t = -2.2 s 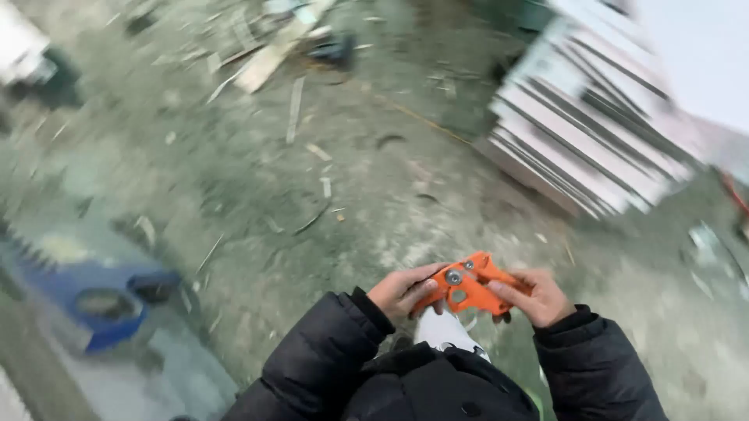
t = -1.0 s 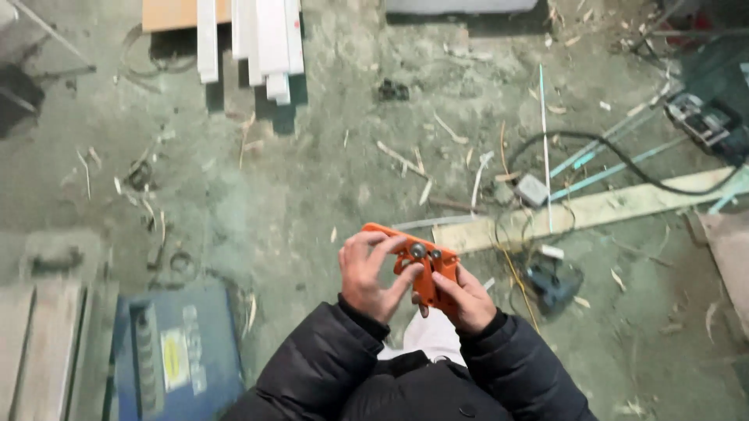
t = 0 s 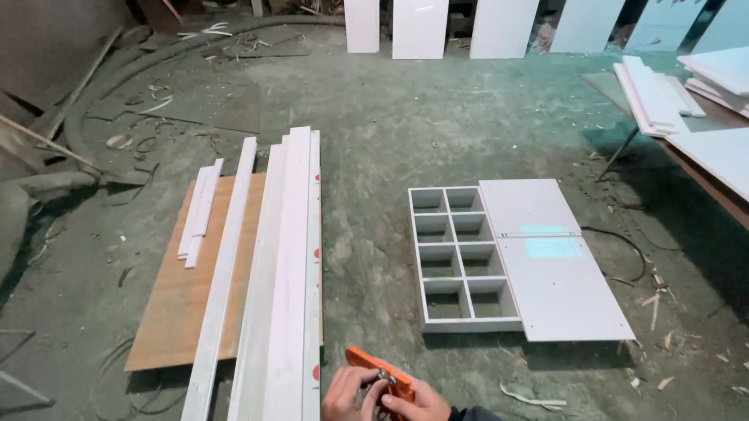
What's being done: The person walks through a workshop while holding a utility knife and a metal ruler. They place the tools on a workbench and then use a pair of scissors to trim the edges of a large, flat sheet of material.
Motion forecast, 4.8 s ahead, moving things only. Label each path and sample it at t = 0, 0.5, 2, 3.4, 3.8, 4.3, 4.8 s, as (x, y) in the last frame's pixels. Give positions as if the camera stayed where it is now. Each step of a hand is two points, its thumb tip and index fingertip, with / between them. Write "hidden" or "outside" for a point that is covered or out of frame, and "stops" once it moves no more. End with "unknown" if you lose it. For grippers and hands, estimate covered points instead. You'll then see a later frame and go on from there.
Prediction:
orange edge trimmer tool: (389, 379) (362, 168) outside outside outside outside outside
left hand: (382, 376)/(380, 376) (357, 164)/(355, 159) outside outside outside outside outside
right hand: (385, 386)/(366, 361) (356, 187)/(349, 185) outside outside outside outside outside

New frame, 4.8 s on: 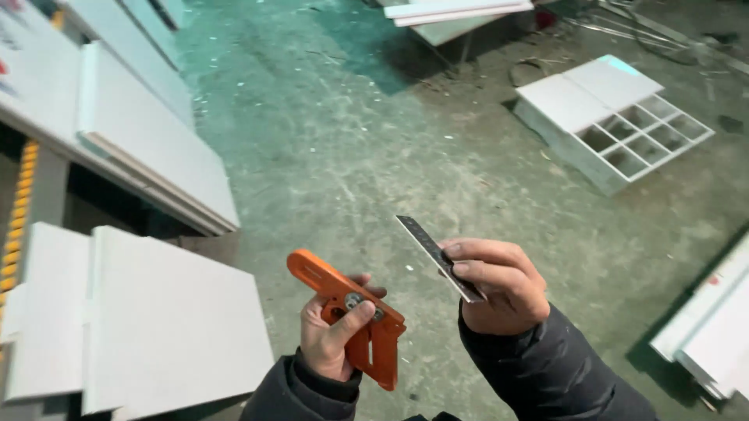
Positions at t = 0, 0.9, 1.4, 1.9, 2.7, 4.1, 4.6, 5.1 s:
orange edge trimmer tool: (357, 316) (748, 183) outside outside outside outside outside outside
black utility knife blade: (440, 258) outside outside outside outside outside outside outside
left hand: (367, 303)/(364, 278) outside outside outside outside outside outside outside
right hand: (446, 270)/(459, 270) outside outside outside outside outside outside outside

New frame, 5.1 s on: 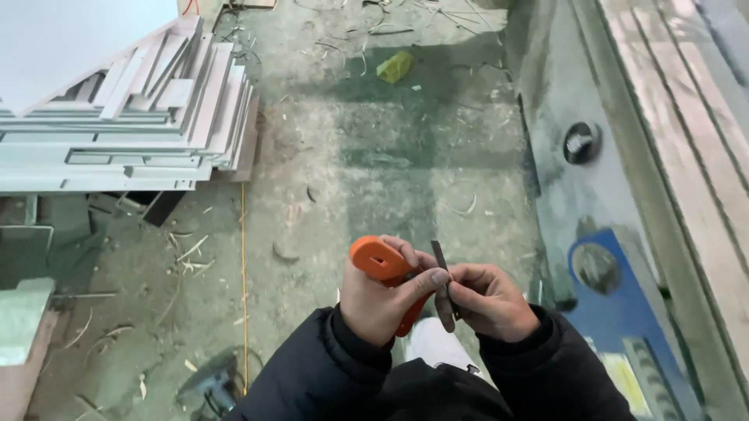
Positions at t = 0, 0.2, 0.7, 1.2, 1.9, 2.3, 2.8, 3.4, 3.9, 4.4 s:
orange edge trimmer tool: (392, 272) (375, 148) outside outside outside outside outside outside outside outside
black utility knife blade: (446, 278) (415, 128) outside outside outside outside outside outside outside outside
left hand: (454, 274)/(421, 268) (410, 145)/(392, 140) outside outside outside outside outside outside outside outside
right hand: (451, 286)/(444, 291) (425, 163)/(417, 175) outside outside outside outside outside outside outside outside

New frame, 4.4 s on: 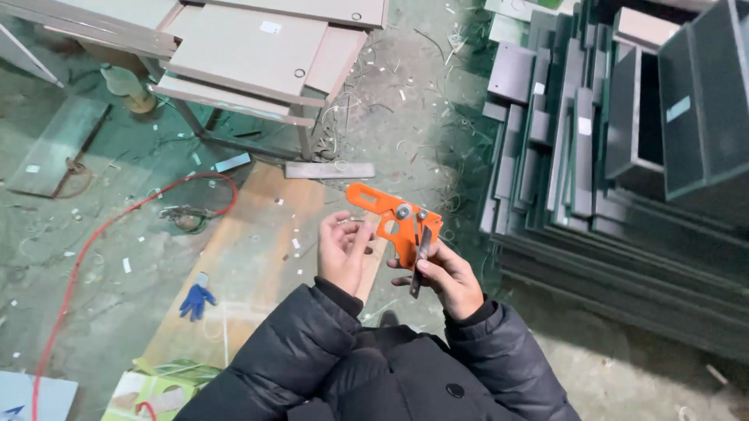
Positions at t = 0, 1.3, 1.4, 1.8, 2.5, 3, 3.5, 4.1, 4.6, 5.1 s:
orange edge trimmer tool: (401, 222) outside outside outside (344, 36) (342, 30) outside outside outside outside
black utility knife blade: (420, 262) outside outside outside outside (338, 25) outside outside outside (341, 7)
left hand: (366, 226)/(347, 216) outside outside outside (334, 36)/(326, 44) (331, 31)/(321, 41) outside outside outside outside
right hand: (417, 261)/(416, 266) outside outside outside outside (339, 23)/(345, 18) outside outside outside (343, 4)/(348, 4)

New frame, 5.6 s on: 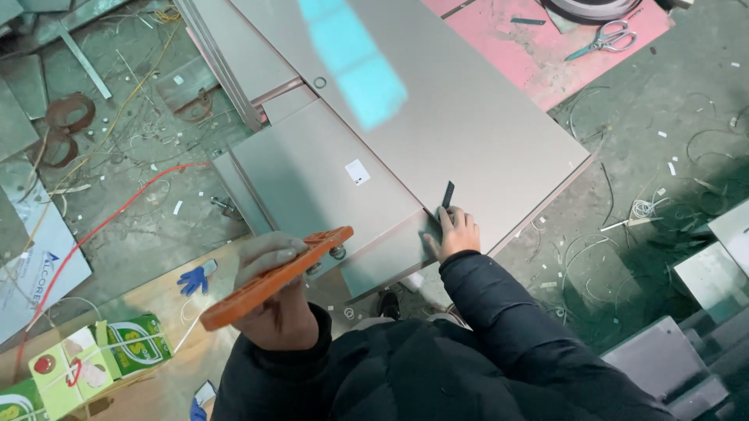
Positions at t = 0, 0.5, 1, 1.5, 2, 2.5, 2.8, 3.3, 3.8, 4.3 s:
orange edge trimmer tool: (290, 269) (335, 245) (338, 232) (379, 233) (404, 204) (403, 193) (409, 186) (421, 188) (425, 196) (410, 206)
black utility knife blade: (446, 200) (437, 202) (450, 200) (505, 165) (529, 190) (491, 199) (486, 188) (490, 167) (495, 175) (557, 259)
left hand: (301, 272)/(293, 259) (335, 239)/(338, 231) (339, 235)/(337, 217) (378, 232)/(384, 226) (398, 204)/(411, 201) (406, 198)/(415, 188) (404, 191)/(413, 176) (415, 188)/(420, 171) (418, 194)/(421, 174) (424, 214)/(442, 199)
right hand: (426, 236)/(441, 210) (433, 223)/(439, 210) (463, 203)/(462, 201) (495, 220)/(500, 176) (502, 203)/(504, 196) (465, 198)/(482, 208) (463, 184)/(478, 198) (478, 171)/(489, 185) (484, 180)/(496, 193) (535, 235)/(532, 241)

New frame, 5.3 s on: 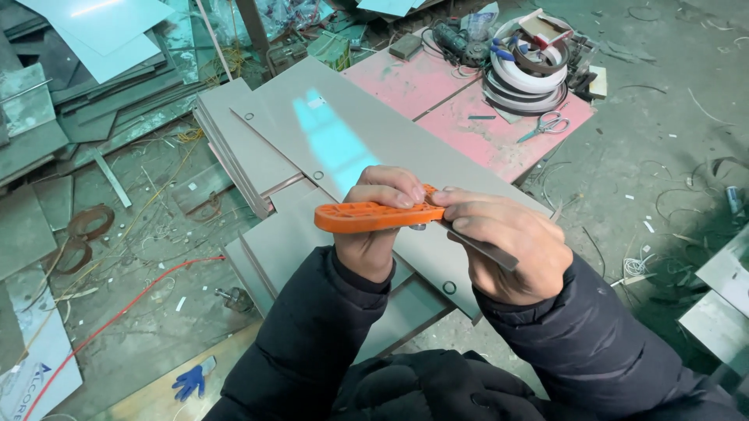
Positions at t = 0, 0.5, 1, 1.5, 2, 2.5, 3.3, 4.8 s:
orange edge trimmer tool: (386, 214) (405, 190) (411, 202) (406, 214) (405, 224) (411, 236) (415, 238) (418, 259)
black utility knife blade: (480, 246) (458, 169) (444, 176) (427, 189) (425, 204) (427, 220) (433, 223) (439, 234)
left hand: (409, 207)/(403, 206) (396, 183)/(406, 183) (404, 188)/(412, 187) (399, 193)/(408, 194) (401, 203)/(406, 204) (404, 219)/(404, 222) (417, 226)/(411, 224) (431, 251)/(434, 225)
right hand: (456, 224)/(458, 226) (448, 174)/(460, 192) (440, 182)/(452, 189) (434, 192)/(435, 199) (431, 205)/(430, 212) (436, 222)/(432, 226) (439, 226)/(435, 228) (445, 238)/(443, 239)

